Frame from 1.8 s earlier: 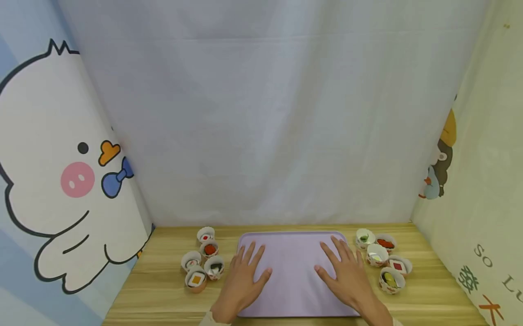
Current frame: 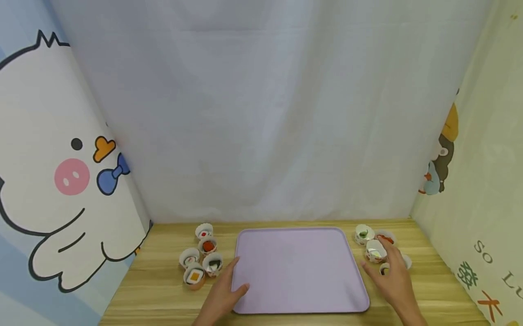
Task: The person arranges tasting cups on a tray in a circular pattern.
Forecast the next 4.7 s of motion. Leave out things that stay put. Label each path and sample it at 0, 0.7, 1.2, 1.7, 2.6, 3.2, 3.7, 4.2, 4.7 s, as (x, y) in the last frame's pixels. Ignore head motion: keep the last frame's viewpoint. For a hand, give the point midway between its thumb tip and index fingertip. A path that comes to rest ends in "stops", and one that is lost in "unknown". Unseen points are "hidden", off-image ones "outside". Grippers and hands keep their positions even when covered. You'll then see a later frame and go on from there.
left hand: (242, 265) (233, 267) (231, 270) stops
right hand: (360, 242) (376, 246) (384, 252) (387, 258) (381, 265) (376, 266) stops

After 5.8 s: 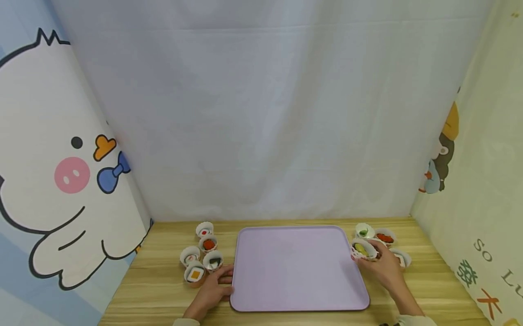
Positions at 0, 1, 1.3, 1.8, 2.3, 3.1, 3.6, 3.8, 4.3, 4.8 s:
tasting cup with yellow-green pickle: (363, 250) (322, 236) (314, 233) (302, 229) (296, 229) (293, 231) stops
right hand: (352, 245) (314, 233) (307, 230) (296, 225) (290, 226) (288, 228) (291, 228) (294, 228) (303, 227) (312, 230)

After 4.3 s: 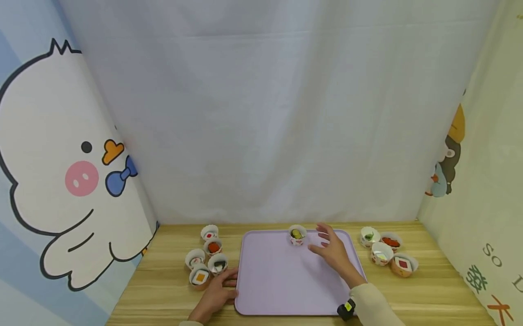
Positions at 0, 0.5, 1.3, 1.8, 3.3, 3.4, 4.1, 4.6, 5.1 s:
right hand: (307, 230) (317, 234) (346, 232) (369, 235) (392, 253) stops

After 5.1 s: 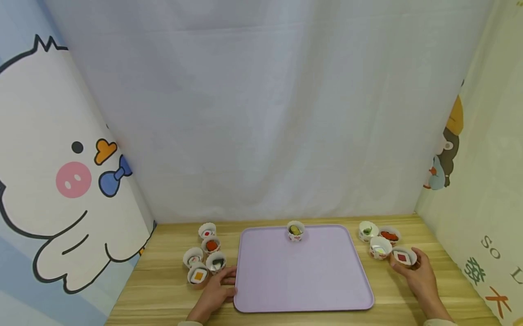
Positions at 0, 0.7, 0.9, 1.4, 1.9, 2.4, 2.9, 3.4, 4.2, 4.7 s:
tasting cup with red square: (404, 258) (403, 258) (406, 259) (406, 259) (400, 252) (388, 245) (371, 242) (355, 238) (330, 235) (321, 235)
right hand: (391, 249) (390, 249) (392, 250) (392, 251) (387, 243) (376, 238) (360, 236) (345, 232) (321, 229) (313, 229)

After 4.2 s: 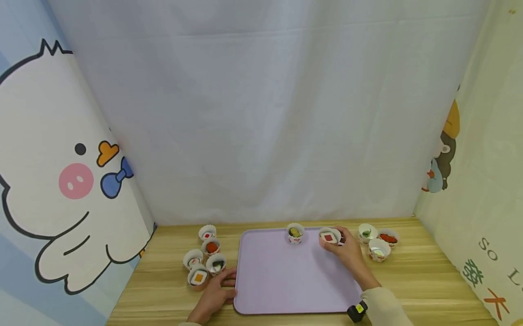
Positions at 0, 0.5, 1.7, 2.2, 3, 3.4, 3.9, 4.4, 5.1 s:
tasting cup with red square: (329, 237) (320, 237) (315, 237) stops
right hand: (321, 230) (312, 231) (308, 232) (309, 231) (324, 232) (333, 232) (343, 226) (357, 224) (375, 227)

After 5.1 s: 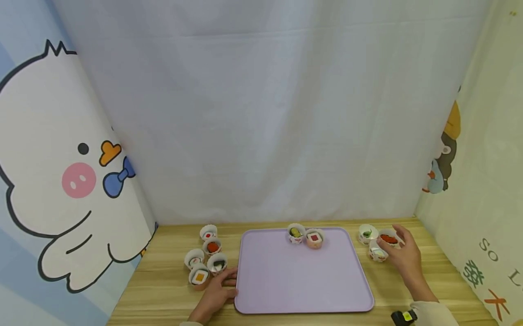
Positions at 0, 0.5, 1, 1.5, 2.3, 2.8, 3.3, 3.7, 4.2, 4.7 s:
tasting cup with pale green slices: (377, 251) (377, 251) (377, 251) (378, 250) (373, 251) (373, 251) (376, 250) (377, 250) (373, 245) (367, 241)
right hand: (376, 228) (382, 232) (377, 238) (373, 243) (362, 244) (363, 245) (365, 244) (365, 243) (362, 238) (356, 234)

